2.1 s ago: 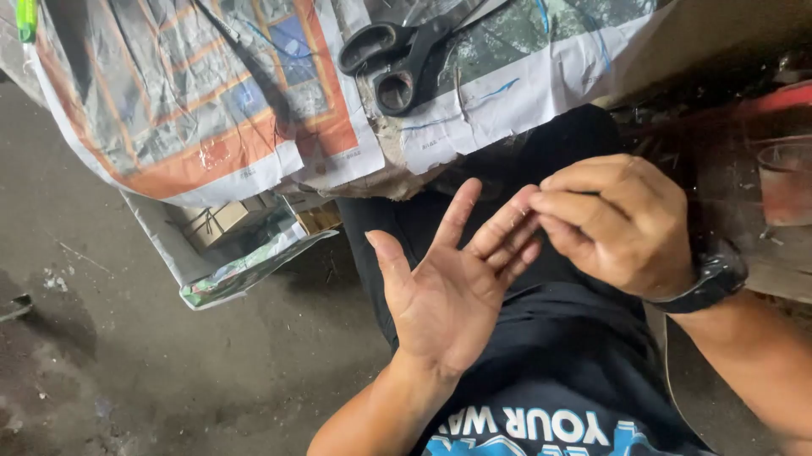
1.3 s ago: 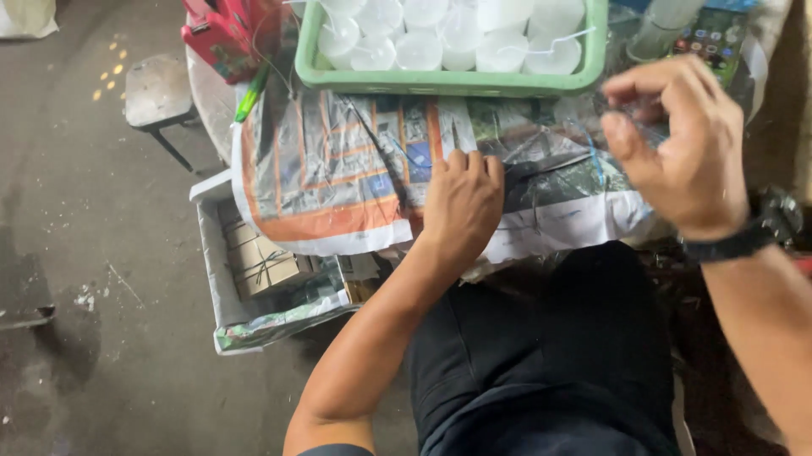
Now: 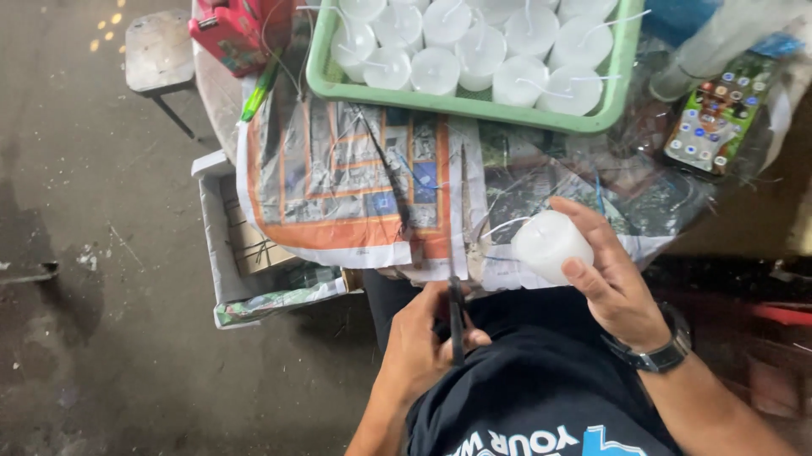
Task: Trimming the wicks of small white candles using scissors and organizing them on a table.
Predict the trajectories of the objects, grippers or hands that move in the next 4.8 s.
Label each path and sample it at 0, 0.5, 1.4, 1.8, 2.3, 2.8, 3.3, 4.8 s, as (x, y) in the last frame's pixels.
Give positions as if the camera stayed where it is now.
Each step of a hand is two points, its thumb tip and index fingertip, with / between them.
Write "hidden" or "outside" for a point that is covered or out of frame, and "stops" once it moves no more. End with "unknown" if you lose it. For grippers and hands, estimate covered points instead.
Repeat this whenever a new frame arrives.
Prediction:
black-handled scissors: (455, 304) (503, 295) (491, 289) (489, 288) (486, 282) (515, 280) stops
small white candle: (552, 247) (562, 252) (578, 251) (563, 244) (578, 241) (564, 258) (557, 259) (555, 254)
left hand: (487, 338)/(470, 295) (507, 339)/(496, 283) (499, 322)/(491, 266) (485, 320)/(488, 264) (480, 316)/(477, 263) (516, 320)/(507, 268) (509, 320)/(503, 278) (512, 316)/(495, 287)
right hand: (566, 263)/(557, 207) (561, 278)/(563, 216) (611, 252)/(556, 219) (584, 245)/(553, 200) (551, 269)/(578, 190) (529, 285)/(560, 205) (524, 286)/(552, 209) (525, 283)/(552, 202)

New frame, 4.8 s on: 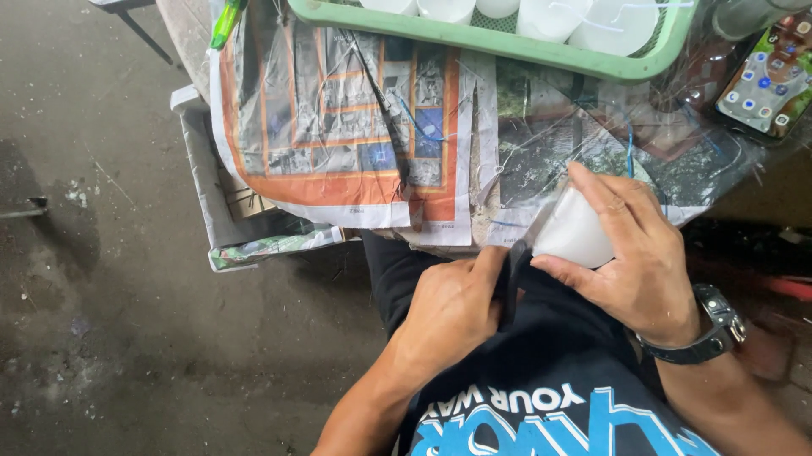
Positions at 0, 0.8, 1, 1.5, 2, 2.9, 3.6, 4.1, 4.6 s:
black-handled scissors: (518, 256) (455, 129) (444, 141) stops
small white candle: (575, 232) (602, 227) (601, 221) (628, 280) (615, 237) (517, 274) (593, 342) (619, 285) (706, 259)
left hand: (517, 293)/(501, 260) (459, 187)/(436, 153) (601, 336)/(594, 238) (557, 327)/(549, 210) (603, 344)/(576, 214) (469, 244)/(523, 232) (584, 365)/(591, 307) (629, 419)/(617, 315) (447, 225)/(436, 178)
right hand: (537, 262)/(579, 170) (578, 268)/(616, 176) (577, 261)/(623, 181) (622, 332)/(624, 209) (655, 276)/(612, 183) (645, 328)/(625, 285) (636, 355)/(572, 260) (689, 263)/(589, 234) (659, 257)/(668, 236)

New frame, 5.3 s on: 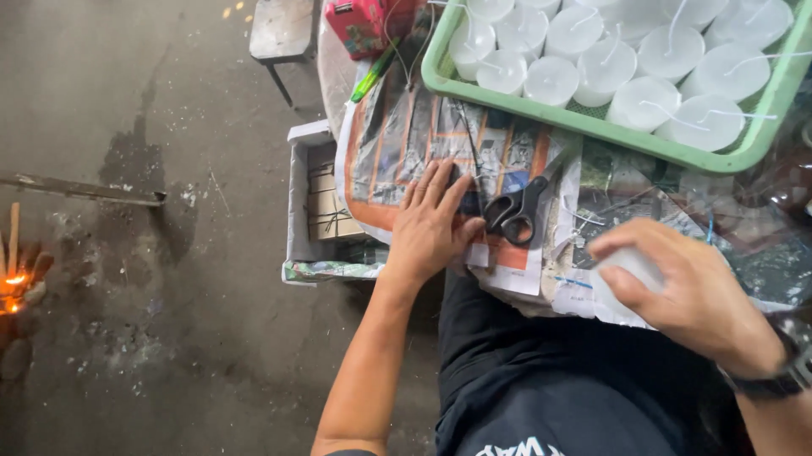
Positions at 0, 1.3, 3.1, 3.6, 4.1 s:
black-handled scissors: (528, 200) (632, 239) hidden hidden outside
small white candle: (627, 280) (732, 266) hidden hidden outside
left hand: (475, 218)/(461, 174) (560, 254)/(544, 179) (675, 413)/(719, 345) (670, 368)/(705, 271) (727, 304)/(742, 227)
right hand: (609, 270)/(594, 253) (703, 235)/(706, 237) unknown

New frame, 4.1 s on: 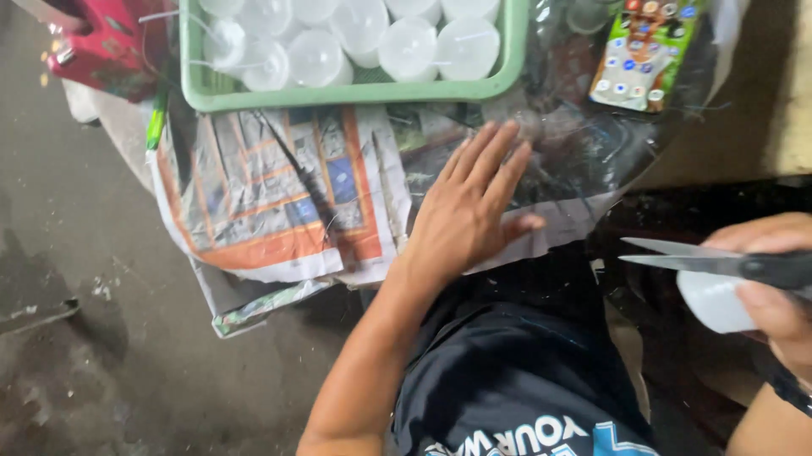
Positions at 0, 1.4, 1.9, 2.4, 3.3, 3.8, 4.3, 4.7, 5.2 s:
black-handled scissors: (749, 266) hidden hidden (682, 267) (323, 255) (328, 201) (345, 193) (356, 220) (380, 181)
small white candle: (719, 299) hidden hidden (686, 302) (481, 193) (483, 172) stops
left hand: (547, 224)/(527, 147) (461, 229)/(418, 158) (493, 270)/(457, 195) (403, 242)/(391, 230) (334, 275)/(350, 263) (327, 231)/(313, 206) (358, 218)/(331, 206) (359, 233)/(344, 203) (266, 249)/(268, 239)

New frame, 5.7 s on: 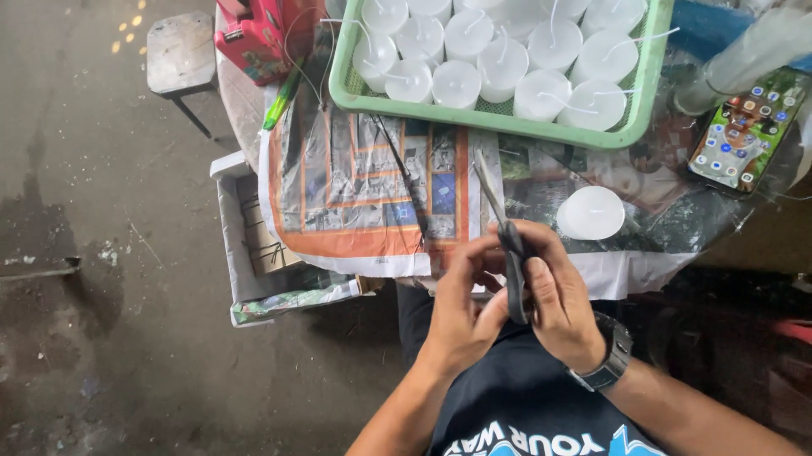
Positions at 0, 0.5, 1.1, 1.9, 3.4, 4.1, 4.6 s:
black-handled scissors: (510, 243) (355, 264) (392, 270) (379, 235) (481, 307) (458, 274) (488, 286)
small white candle: (502, 67) (502, 67) (504, 86) (468, 304) (557, 289) (501, 287) (512, 304)
left hand: (517, 284)/(504, 234) (385, 297)/(368, 258) (403, 314)/(418, 272) (374, 259)/(388, 216) (509, 330)/(489, 282) (495, 315)/(472, 262) (523, 328)/(487, 259)
right hand: (534, 257)/(500, 226) (485, 82)/(504, 48) (516, 66)/(513, 62) (465, 353)/(464, 238) (538, 324)/(551, 248) (605, 371)/(574, 351) (528, 322)/(501, 274)

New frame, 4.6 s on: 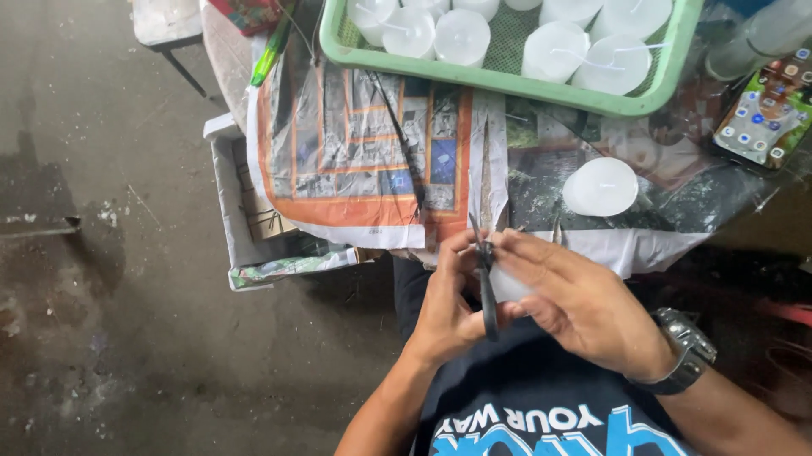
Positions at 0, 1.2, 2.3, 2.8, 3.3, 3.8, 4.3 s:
black-handled scissors: (485, 263) (368, 266) (419, 277) (462, 286) (440, 268) (421, 264) (469, 281)
small white candle: (510, 282) (525, 158) stops
small white candle: (462, 38) (462, 38) (465, 274) (491, 277) (482, 277) (478, 268) (560, 264)
left hand: (519, 310)/(486, 235) (414, 304)/(384, 246) (468, 307)/(429, 245) (503, 310)/(459, 261) (485, 311)/(444, 245) (469, 309)/(429, 242) (503, 321)/(475, 251)
right hand: (525, 304)/(499, 252) (494, 58)/(466, 5) (490, 298)/(469, 238) (498, 292)/(479, 222) (507, 329)/(486, 253) (515, 311)/(508, 237) (569, 275)/(547, 234)

